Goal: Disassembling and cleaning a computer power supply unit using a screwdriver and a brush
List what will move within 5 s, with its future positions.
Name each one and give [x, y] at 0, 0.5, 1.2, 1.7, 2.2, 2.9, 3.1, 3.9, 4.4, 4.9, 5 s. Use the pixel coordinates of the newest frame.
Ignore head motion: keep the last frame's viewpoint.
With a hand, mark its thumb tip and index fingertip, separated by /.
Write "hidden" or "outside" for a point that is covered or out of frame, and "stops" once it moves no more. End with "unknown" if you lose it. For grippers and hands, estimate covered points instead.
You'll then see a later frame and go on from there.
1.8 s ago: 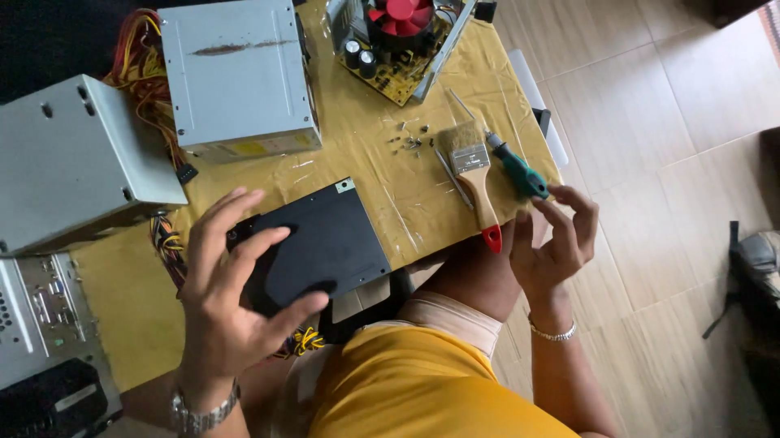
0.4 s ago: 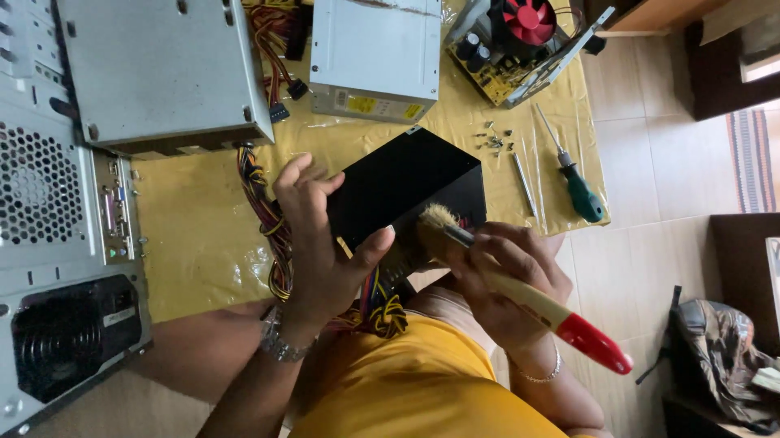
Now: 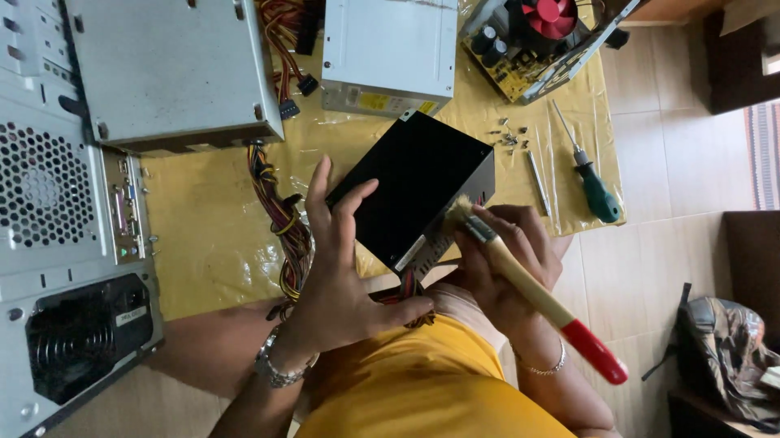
wooden paintbrush with red-tipped handle: [526, 286] [544, 251] [466, 322] [567, 212] [465, 336] [490, 298] [492, 282] [501, 284] [493, 281] [500, 293] [570, 216]
black power supply unit with cables: [411, 195] [412, 198] [412, 191] [413, 201] [413, 208] [407, 204] [411, 206] [407, 215] [400, 205] [422, 218] [422, 213]
black metal power supply cover: [408, 185] [402, 183] [398, 171] [402, 181] [399, 188] [393, 187] [396, 187] [384, 189] [375, 178] [407, 196] [409, 187]
left hand: [435, 307]/[376, 181] [419, 290]/[357, 183] [400, 295]/[360, 181] [395, 290]/[363, 181] [388, 295]/[363, 188] [385, 294]/[358, 185] [389, 299]/[356, 182] [383, 289]/[348, 193] [365, 273]/[342, 190] [404, 298]/[384, 220] [404, 298]/[394, 229]
right hand: [457, 232]/[471, 210] [458, 228]/[470, 220] [427, 269]/[421, 252] [482, 195]/[485, 190] [429, 286]/[438, 280] [435, 261]/[445, 258] [446, 235]/[451, 220] [439, 258]/[446, 254] [440, 240]/[436, 224] [449, 260]/[450, 254] [494, 200]/[494, 200]

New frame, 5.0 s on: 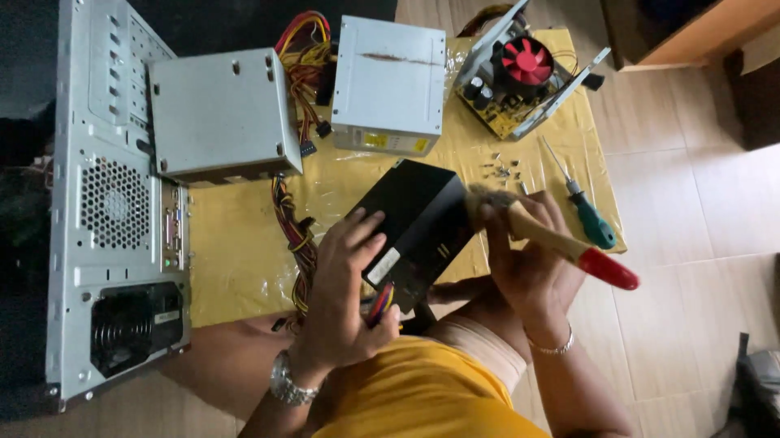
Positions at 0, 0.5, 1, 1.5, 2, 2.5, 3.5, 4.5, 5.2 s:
wooden paintbrush with red-tipped handle: [548, 236] [525, 294] [431, 341] [534, 258] [445, 324] [565, 262] [523, 242] [467, 413] [509, 372]
black power supply unit with cables: [411, 231] [411, 230] [406, 232] [405, 242] [414, 233] [417, 250] [421, 265] [404, 267] [400, 262]
black metal power supply cover: [400, 209] [412, 228] [406, 230] [409, 247] [419, 233] [417, 250] [422, 263] [404, 267] [400, 259]
left hand: [398, 307]/[386, 243] [402, 304]/[412, 270] [411, 292]/[328, 214] [407, 299]/[362, 249] [405, 295]/[362, 243] [405, 301]/[364, 221] [441, 312]/[466, 292] [422, 313]/[395, 276] [421, 307]/[401, 272]
right hand: [480, 223]/[478, 222] [458, 273]/[469, 261] [399, 295]/[404, 278] [462, 248]/[460, 239] [415, 275]/[423, 266] [509, 261]/[509, 252] [503, 251]/[472, 229] [431, 363]/[431, 346] [442, 328]/[447, 314]

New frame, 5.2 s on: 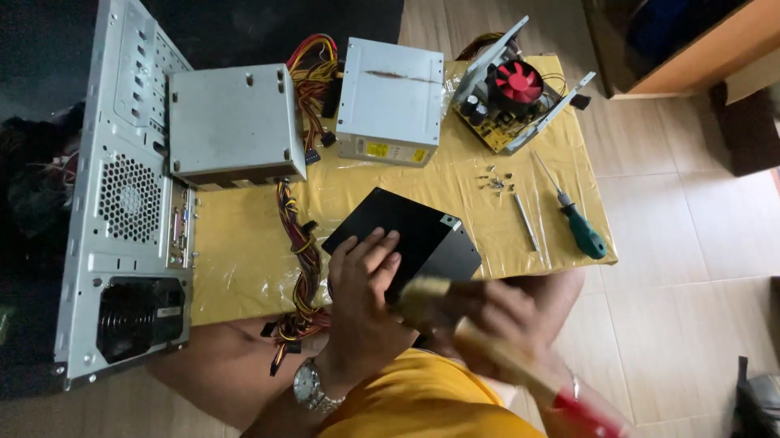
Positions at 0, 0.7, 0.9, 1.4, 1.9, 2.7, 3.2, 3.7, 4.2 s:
wooden paintbrush with red-tipped handle: [506, 356] [544, 285] [573, 269] [518, 336] [529, 286] [513, 361] [520, 400] [547, 279] [535, 270]
black power supply unit with cables: [402, 249] [395, 246] [418, 253] [400, 265] [394, 293] [403, 297] [409, 290] [407, 294] [410, 300]
black metal power supply cover: [402, 247] [397, 246] [421, 257] [365, 284] [375, 264] [386, 269] [394, 265] stops
left hand: [422, 295]/[402, 256] [430, 288]/[387, 242] [434, 293]/[390, 241] [392, 313]/[334, 241] [395, 336]/[353, 283] [405, 345]/[384, 305] [411, 344]/[395, 310] stops
right hand: [442, 315]/[446, 300] [504, 250]/[520, 241] [510, 252]/[508, 239] [454, 316]/[458, 290] [458, 279]/[460, 266] [450, 315]/[446, 298] [448, 354]/[444, 338] [475, 287]/[471, 274] [474, 257]/[477, 253]

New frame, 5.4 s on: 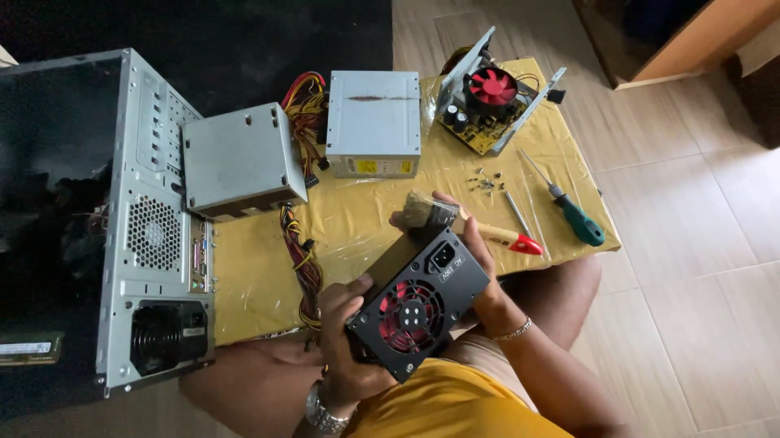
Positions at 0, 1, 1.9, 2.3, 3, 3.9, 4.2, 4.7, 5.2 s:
wooden paintbrush with red-tipped handle: [473, 226] [493, 274] [487, 251] [471, 352] [530, 234] [460, 280] [441, 300] [451, 322] [463, 259]
black power supply unit with cables: [414, 298] [367, 278] [370, 280] [371, 281] [358, 273] [333, 294] [333, 310] [346, 308] [348, 308]
black metal power supply cover: [392, 265] [366, 269] [366, 271] [367, 272] [358, 273] [311, 285] [318, 282] [335, 285] [332, 285]
left hand: [408, 349]/[363, 294] [397, 317]/[367, 255] [402, 327]/[370, 270] [410, 322]/[357, 271] [372, 303]/[311, 261] [337, 352]/[262, 307] [348, 350]/[288, 304] [373, 360]/[331, 323] [372, 361]/[322, 320]
right hand: [472, 219]/[432, 193] [438, 279]/[426, 244] [426, 250]/[425, 226] [418, 315]/[413, 300] [461, 250]/[460, 226] [410, 315]/[398, 305] [399, 342]/[387, 329] [390, 345]/[384, 315] [403, 284]/[401, 269]

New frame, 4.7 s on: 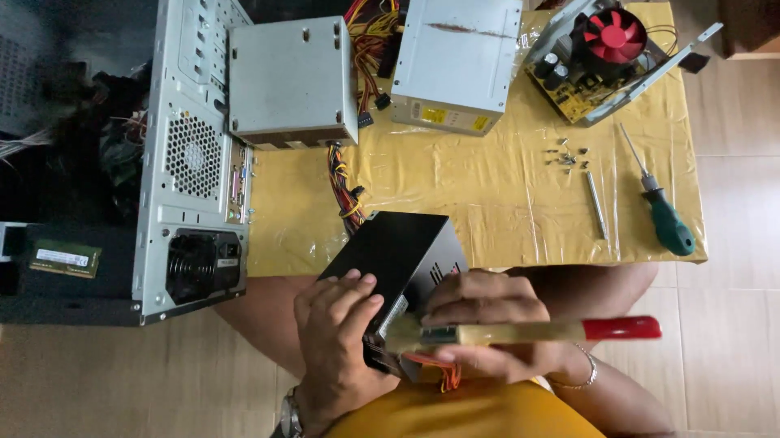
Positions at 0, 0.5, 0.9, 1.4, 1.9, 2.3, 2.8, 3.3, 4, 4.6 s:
wooden paintbrush with red-tipped handle: [518, 332] [541, 260] [515, 347] [547, 309] [538, 288] [530, 313] [533, 317] [539, 247] [537, 220] [501, 231]
black power supply unit with cables: [392, 282] [395, 283] [390, 278] [388, 277] [391, 282] [383, 266] [386, 272] [394, 269] [405, 269] [435, 239]
black metal power supply cover: [384, 255] [380, 254] [372, 253] [379, 252] [383, 254] [364, 237] [370, 243] [379, 242] [387, 244] [435, 237]
left hand: [411, 339]/[377, 299] [409, 340]/[368, 293] [413, 334]/[357, 290] [415, 323]/[391, 280] [398, 314]/[391, 276] [413, 317]/[357, 262] [426, 321]/[364, 260] [427, 318]/[376, 263] [428, 321]/[387, 266] [459, 280]/[472, 269]
right hand: [443, 340]/[441, 306] [464, 272]/[465, 256] [445, 315]/[443, 300] [446, 338]/[443, 311] [445, 282]/[445, 266] [442, 335]/[435, 305] [446, 314]/[443, 298] [463, 263]/[463, 251] [471, 229]/[472, 218] [496, 217]/[495, 183]

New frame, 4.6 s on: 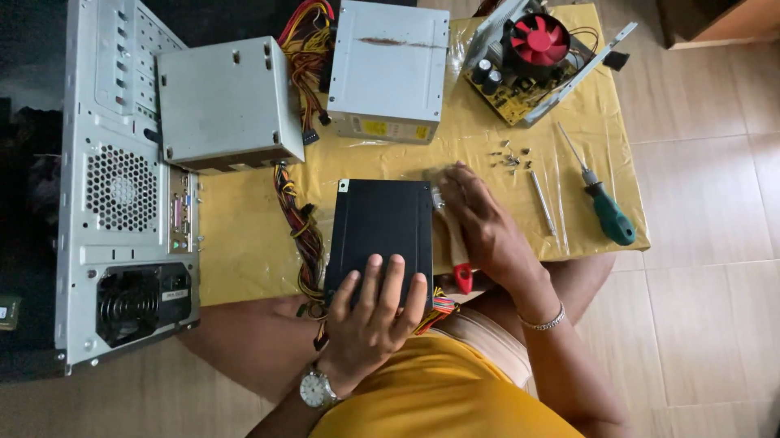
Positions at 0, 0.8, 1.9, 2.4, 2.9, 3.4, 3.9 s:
wooden paintbrush with red-tipped handle: [453, 231] [453, 214] hidden [457, 210] [457, 210] [457, 210] [464, 208]
black power supply unit with cables: [381, 246] [393, 238] [376, 241] [403, 264] stops
black metal power supply cover: [381, 243] [393, 235] [366, 244] [589, 166] [449, 218] [348, 245] [345, 207]
left hand: [410, 285]/[419, 273] [423, 298]/[418, 283] [394, 298]/[324, 265] [388, 323]/[300, 271] [311, 369]/[351, 230] [321, 337]/[318, 261] [346, 304]/[313, 256]
right hand: [443, 218]/[439, 184] [467, 210]/[456, 185] [379, 316]/[343, 208] [635, 206]/[550, 121] [520, 201]/[478, 192] [571, 205]/[588, 188] [476, 249]/[479, 228]

